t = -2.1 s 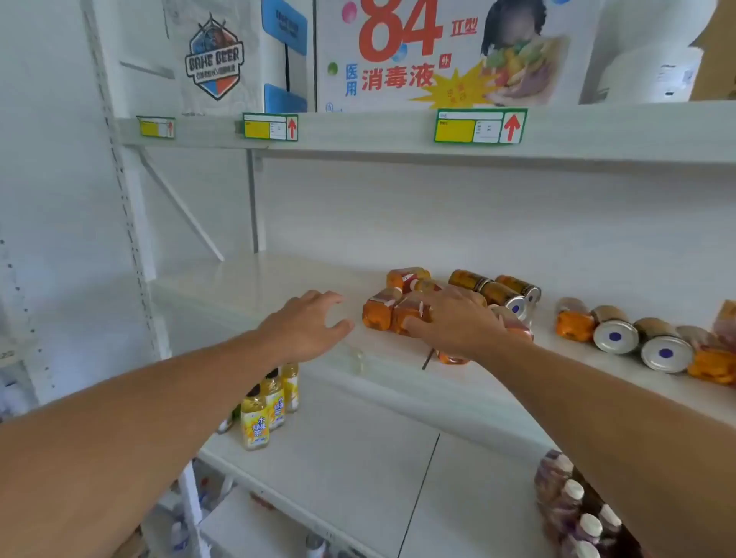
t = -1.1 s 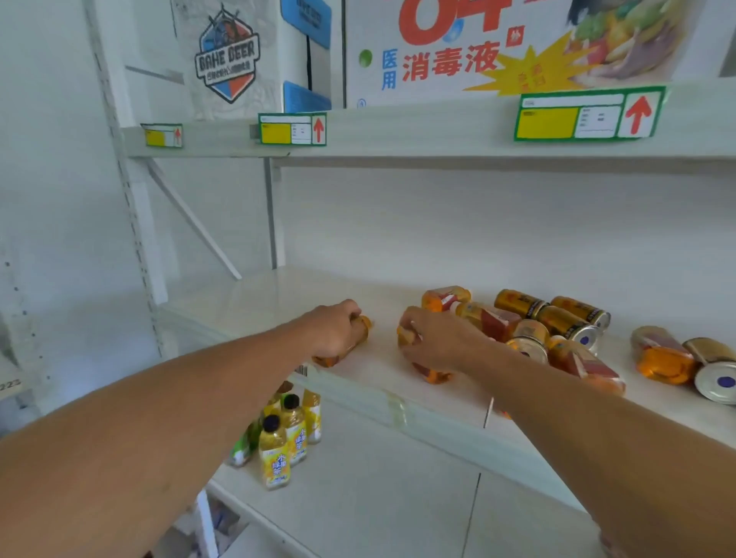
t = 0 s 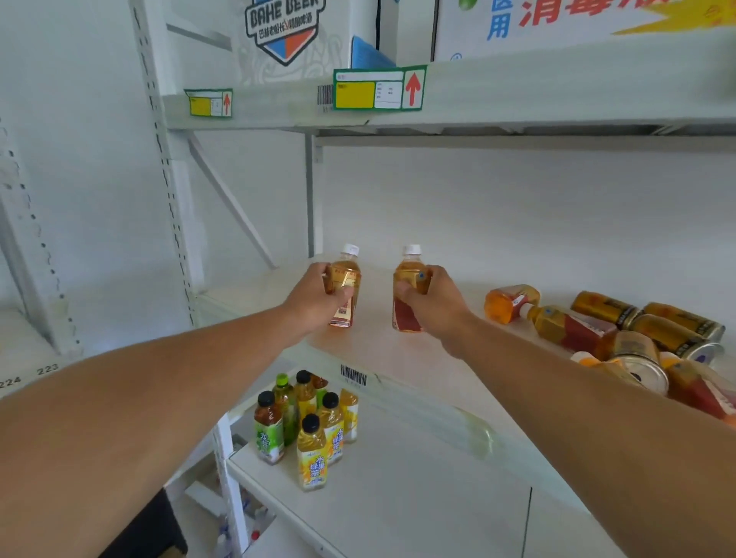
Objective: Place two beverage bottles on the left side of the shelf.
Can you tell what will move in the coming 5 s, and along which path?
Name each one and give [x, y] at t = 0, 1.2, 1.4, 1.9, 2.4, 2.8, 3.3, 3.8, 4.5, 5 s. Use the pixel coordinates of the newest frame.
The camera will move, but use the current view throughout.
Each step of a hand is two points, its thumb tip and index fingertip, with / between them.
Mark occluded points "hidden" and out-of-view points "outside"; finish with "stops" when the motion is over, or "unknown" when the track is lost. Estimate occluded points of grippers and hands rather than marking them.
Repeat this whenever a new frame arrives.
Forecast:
amber tea bottle with white cap: [344, 288] [357, 258] stops
amber tea bottle with white cap: [409, 290] [380, 261] stops
amber tea bottle with white cap: [605, 369] [605, 369] [605, 369] [605, 369] [605, 369] [605, 369] [605, 369] [605, 369] [531, 376] [519, 376]
amber tea bottle with white cap: [697, 387] [697, 387] [697, 387] [697, 387] [697, 387] [697, 387] [697, 387] [697, 387] [685, 399] outside
left hand: [348, 289]/[336, 271] [347, 268]/[350, 263] [348, 269]/[352, 267] [341, 280]/[327, 256] [357, 305]/[337, 274] [399, 334]/[380, 290] [526, 366]/[484, 308] [732, 407]/[611, 347] [608, 389]/[568, 387] [598, 395]/[550, 390]
right hand: [401, 281]/[416, 272] [377, 272]/[384, 260] [375, 273]/[389, 259] [373, 280]/[401, 262] [377, 300]/[394, 273] [409, 334]/[431, 300] [555, 375]/[556, 348] outside [682, 393]/[727, 406] outside

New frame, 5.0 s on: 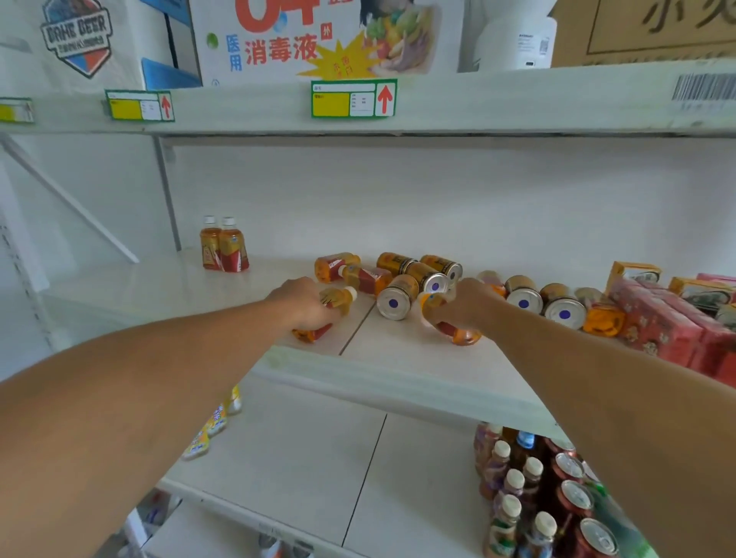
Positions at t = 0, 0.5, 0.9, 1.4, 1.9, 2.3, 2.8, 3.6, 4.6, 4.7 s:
amber tea bottle with white cap: [323, 314] [307, 260] [230, 273] [164, 277] [179, 258] [192, 255] [200, 251] [203, 251] [194, 244] [194, 244]
amber tea bottle with white cap: [450, 320] [404, 252] [316, 268] [226, 271] [230, 261] [230, 256] [218, 251] stops
left hand: [348, 310]/[317, 312] [319, 262]/[301, 259] [231, 280]/[230, 267] [158, 281]/[160, 273] [173, 259]/[172, 251] [181, 257]/[180, 248] [185, 256]/[188, 245] [192, 264]/[187, 250] [225, 277]/[210, 252] [239, 283]/[225, 258]
right hand: [436, 304]/[458, 312] [393, 251]/[400, 258] [305, 268]/[320, 266] [217, 273]/[230, 266] [224, 260]/[237, 253] [222, 255]/[233, 252] [209, 257]/[218, 252] [207, 259]/[228, 248] [260, 282]/[291, 256] [273, 287]/[304, 261]

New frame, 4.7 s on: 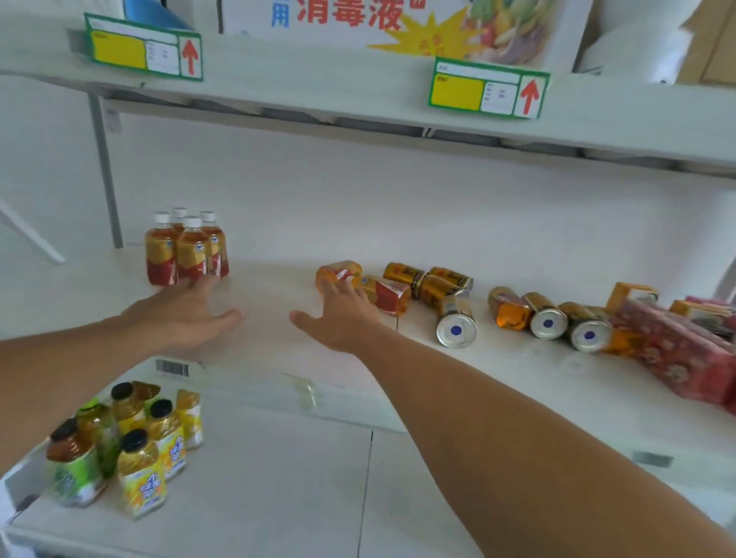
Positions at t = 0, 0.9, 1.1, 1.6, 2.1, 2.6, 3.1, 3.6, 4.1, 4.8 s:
amber tea bottle with white cap: [339, 275] [339, 275] [339, 275] [339, 275] [339, 275] [340, 280] [301, 279] [196, 292] [110, 280] [143, 267]
amber tea bottle with white cap: [385, 295] [385, 295] [385, 295] [385, 295] [385, 295] [381, 297] [370, 269] [281, 283] [210, 279] [184, 271]
left hand: [249, 305]/[220, 271] [405, 302]/[378, 269] [433, 316]/[400, 285] [403, 310]/[378, 279] [358, 277]/[343, 259] [340, 289]/[327, 279] [315, 282]/[295, 283] [211, 309]/[197, 296] [118, 293]/[114, 282] [133, 282]/[138, 262]
right hand: [293, 311]/[322, 277] [461, 298]/[455, 285] [486, 307]/[474, 295] [469, 293]/[468, 287] [394, 280]/[394, 270] [372, 293]/[376, 288] [357, 258]/[370, 264] [273, 273]/[286, 266] [200, 271]/[222, 261] [172, 279]/[198, 255]

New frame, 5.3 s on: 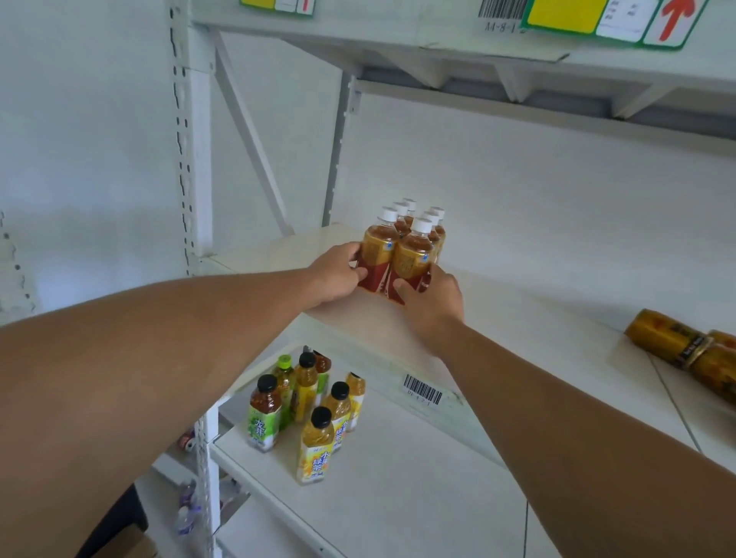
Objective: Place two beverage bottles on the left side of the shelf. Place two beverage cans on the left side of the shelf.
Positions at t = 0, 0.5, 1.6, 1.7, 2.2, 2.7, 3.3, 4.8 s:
gold drink can: outside outside outside outside outside outside outside [591, 331]
gold drink can: [719, 370] [719, 370] [719, 370] [719, 370] [719, 370] [719, 370] [719, 370] outside
left hand: [361, 270]/[369, 252] [362, 269]/[370, 251] [506, 346]/[435, 280] [577, 379]/[487, 300] outside/[686, 389] outside/[718, 435] outside [638, 370]/[583, 332]
right hand: [400, 279]/[413, 268] [398, 278]/[415, 265] [634, 397]/[652, 347] [724, 427]/[730, 364] outside outside outside outside

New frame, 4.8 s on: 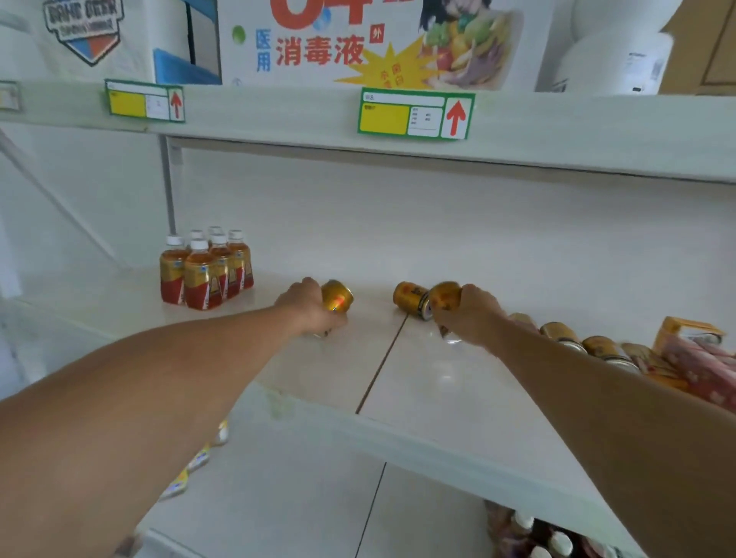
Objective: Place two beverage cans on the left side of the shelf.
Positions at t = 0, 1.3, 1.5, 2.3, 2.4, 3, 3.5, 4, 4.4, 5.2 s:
gold drink can: [330, 305] [278, 282] stops
gold drink can: [447, 308] [314, 285] [313, 284] [310, 281] stops
left hand: [345, 324]/[317, 305] [284, 293]/[274, 274] [285, 290]/[276, 272] [287, 291]/[277, 271] [289, 289]/[273, 265] [273, 313]/[265, 277] [319, 329]/[307, 290] [357, 342]/[345, 311] [400, 345]/[381, 316] [437, 296]/[429, 285]
right hand: [436, 315]/[454, 306] [298, 289]/[322, 269] [297, 291]/[320, 270] [296, 290]/[318, 268] [294, 289]/[318, 267] [309, 310]/[333, 277] [350, 328]/[376, 293] [404, 374]/[438, 337] [449, 359]/[477, 324] [464, 310]/[477, 285]

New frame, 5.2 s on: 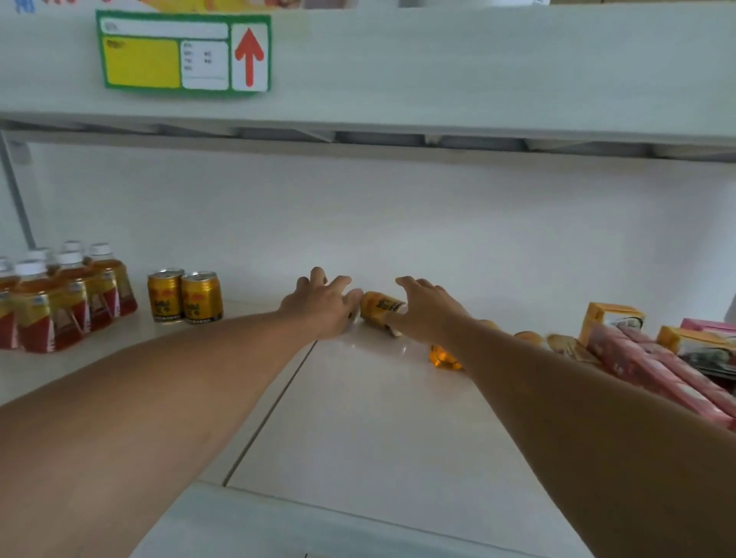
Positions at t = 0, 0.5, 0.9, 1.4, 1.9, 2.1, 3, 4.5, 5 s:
gold drink can: [343, 306] [332, 307] [302, 315] [301, 295] [251, 335] [217, 352] [58, 342] [151, 302] [127, 306]
gold drink can: [383, 311] [380, 305] [378, 317] [372, 304] [342, 330] [312, 352] [160, 343] [177, 307] [175, 309]
left hand: [355, 297]/[348, 285] [349, 303]/[345, 305] [317, 319]/[297, 315] [310, 308]/[289, 292] [272, 353]/[241, 325] [237, 369]/[202, 336] [71, 359]/[51, 328] [154, 317]/[149, 292] [121, 338]/[122, 308]
right hand: [384, 311]/[400, 280] [373, 311]/[387, 303] [371, 329]/[387, 317] [354, 307]/[379, 311] [321, 339]/[356, 315] [289, 363]/[327, 330] [138, 357]/[191, 319] [162, 320]/[195, 308] [156, 335]/[217, 297]

